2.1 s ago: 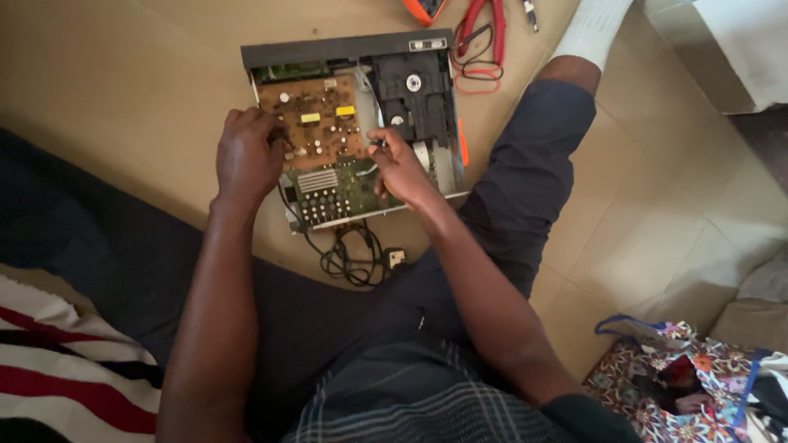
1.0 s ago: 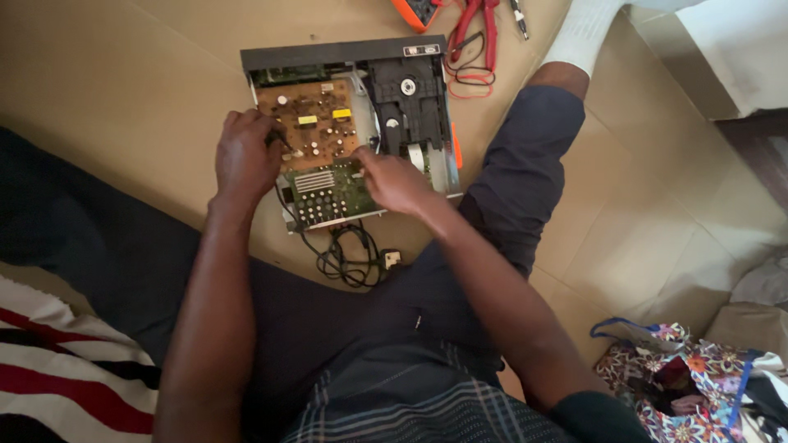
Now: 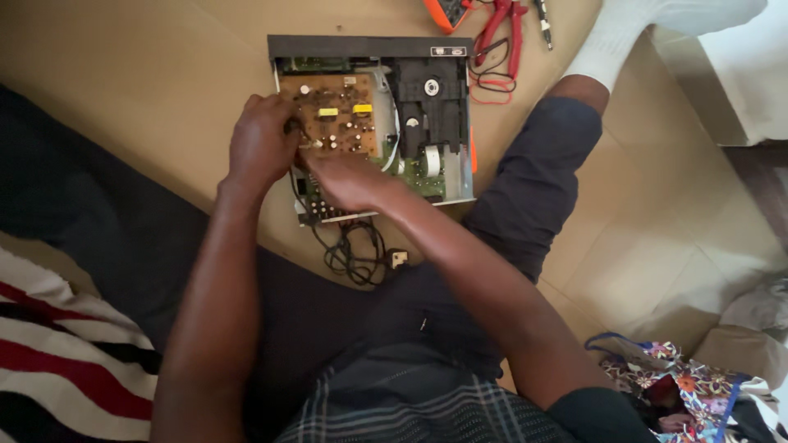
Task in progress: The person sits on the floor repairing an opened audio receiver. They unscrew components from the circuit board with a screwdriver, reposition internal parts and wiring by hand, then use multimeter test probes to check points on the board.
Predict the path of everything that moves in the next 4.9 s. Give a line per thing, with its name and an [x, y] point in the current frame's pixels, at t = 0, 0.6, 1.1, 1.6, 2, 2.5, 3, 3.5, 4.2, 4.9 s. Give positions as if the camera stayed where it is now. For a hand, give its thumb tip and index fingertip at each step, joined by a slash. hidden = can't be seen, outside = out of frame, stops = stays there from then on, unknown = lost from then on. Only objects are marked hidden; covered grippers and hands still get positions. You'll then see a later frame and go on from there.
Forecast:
left hand: [294, 131]/[297, 120] [296, 136]/[297, 121] [293, 134]/[298, 124] [295, 134]/[299, 125] [295, 133]/[299, 121] [295, 133]/[299, 123] [295, 134]/[298, 122] [295, 130]/[299, 122] [291, 148]/[298, 127] [366, 173]/[363, 165]
right hand: [332, 176]/[309, 150] [390, 151]/[395, 137] [381, 169]/[381, 128] [371, 162]/[377, 118] [386, 156]/[371, 124] [400, 177]/[393, 163] [375, 181]/[374, 174] [409, 147]/[411, 148] [482, 118]/[483, 110] [493, 121]/[494, 114]

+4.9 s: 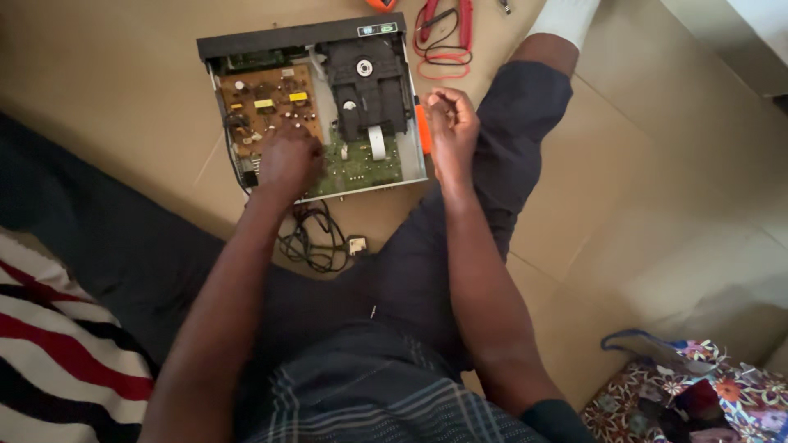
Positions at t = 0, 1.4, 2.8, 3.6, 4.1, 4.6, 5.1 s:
left hand: [322, 162]/[319, 154] [293, 154]/[293, 147] [333, 124]/[300, 47] [322, 120]/[299, 44] [310, 151]/[318, 126] [318, 146]/[321, 122] [325, 146]/[333, 126]
right hand: [432, 92]/[434, 85] [394, 131]/[394, 128] [386, 117]/[389, 115] [385, 116]/[389, 110] [403, 110]/[421, 86] [392, 132]/[418, 91] [389, 138]/[413, 90]

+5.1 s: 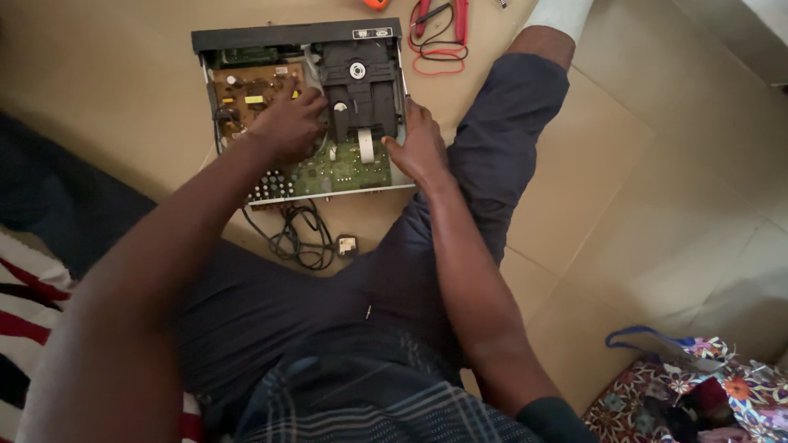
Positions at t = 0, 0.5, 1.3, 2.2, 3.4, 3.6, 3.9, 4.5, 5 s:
opened audio receiver: [307, 112] [305, 112] [307, 104] [311, 103] [312, 102] stops
left hand: [320, 146]/[328, 126] [315, 148]/[318, 127] [229, 86]/[225, 63] [222, 100]/[217, 88] [224, 57]/[184, 19] [222, 60]/[183, 18] [218, 68]/[182, 20] [214, 126]/[212, 107] [236, 148]/[218, 104]
right hand: [383, 138]/[406, 89] [399, 142]/[407, 91] [408, 141]/[406, 90] [392, 138]/[410, 84] stops

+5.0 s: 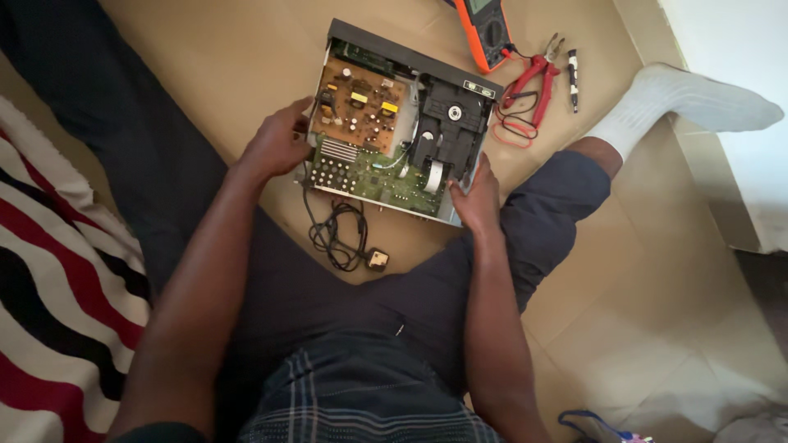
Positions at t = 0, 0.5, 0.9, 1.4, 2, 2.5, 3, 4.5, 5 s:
left hand: [310, 139]/[310, 93] [311, 132]/[309, 84] [309, 128]/[302, 75] [314, 123]/[305, 73] [316, 127]/[316, 86] [316, 132]/[318, 91] [321, 133]/[318, 90] [326, 127]/[321, 101] [325, 122]/[322, 88]
right hand: [449, 180]/[482, 146] [450, 179]/[481, 144] [450, 179]/[477, 144] [449, 180]/[480, 145] [410, 146]/[413, 119] [394, 79]/[391, 77] [393, 84]/[387, 64] [479, 167]/[484, 154] [477, 158]/[480, 149]

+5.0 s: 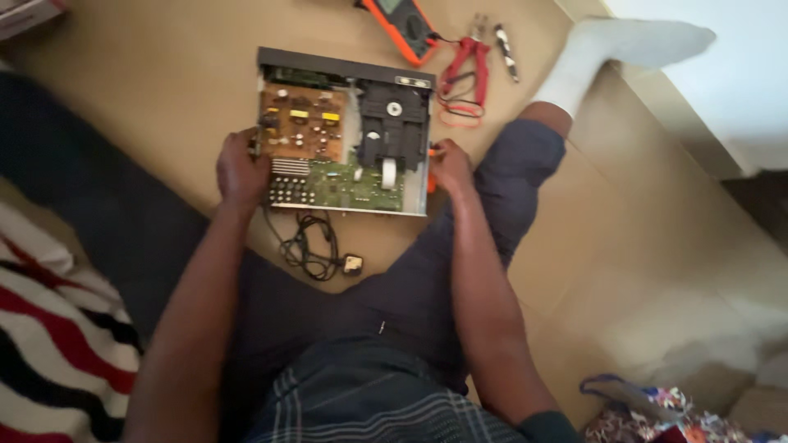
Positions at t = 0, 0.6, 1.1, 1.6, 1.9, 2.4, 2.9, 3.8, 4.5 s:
orange-handled screwdriver: [432, 162] [432, 169] [473, 130] [477, 137] [471, 134] [474, 136] [467, 156] [384, 222] [438, 194]
left hand: [269, 144]/[258, 113] [270, 144]/[257, 116] [273, 150]/[262, 123] [270, 158]/[258, 137] [270, 154]/[260, 132] [271, 152]/[260, 134] [270, 162]/[254, 127] [323, 188]/[335, 186] [342, 230]/[337, 234]
right hand: [428, 147]/[429, 137] [426, 152]/[431, 143] [471, 115]/[474, 103] [477, 124]/[479, 120] [470, 126]/[475, 121] [472, 127]/[477, 122] [467, 158]/[472, 148] [394, 226]/[392, 212] [437, 193]/[429, 194]

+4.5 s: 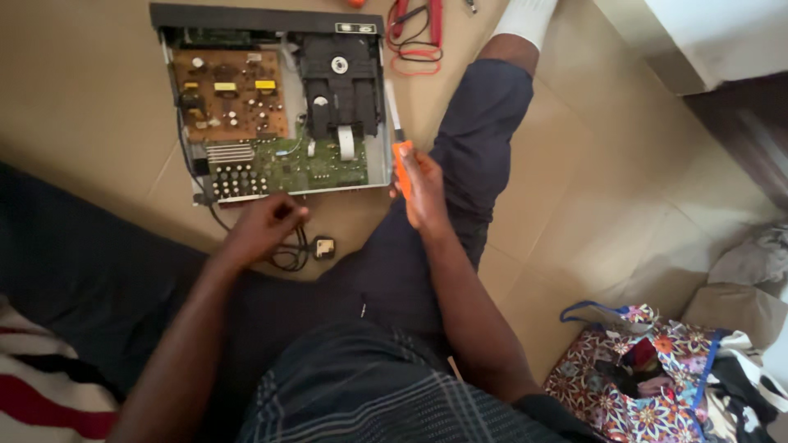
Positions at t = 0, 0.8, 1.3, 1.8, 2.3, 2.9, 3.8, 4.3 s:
opened audio receiver: [277, 103] [241, 98] [212, 102] [216, 97] stops
orange-handled screwdriver: [401, 153] [353, 183] [315, 200] [411, 26] [402, 25] [433, 7] [388, 63] [376, 63]
red and black multimeter test leads: [415, 46] [415, 46] [415, 46] [415, 46] [404, 55] [420, 44] [445, 34] [422, 43]
left hand: [303, 209]/[299, 213] [231, 170]/[221, 175] [182, 169]/[179, 175] [271, 182]/[270, 183] [369, 40]/[376, 34] [380, 100]/[381, 95] [402, 128]/[407, 121] [403, 139]/[401, 113]
right hand: [400, 153]/[392, 154] [336, 197]/[332, 194] [306, 218]/[303, 210] [389, 34]/outside [390, 49]/[385, 12] [419, 13]/outside [384, 59]/[391, 29] [416, 51]/[425, 10]

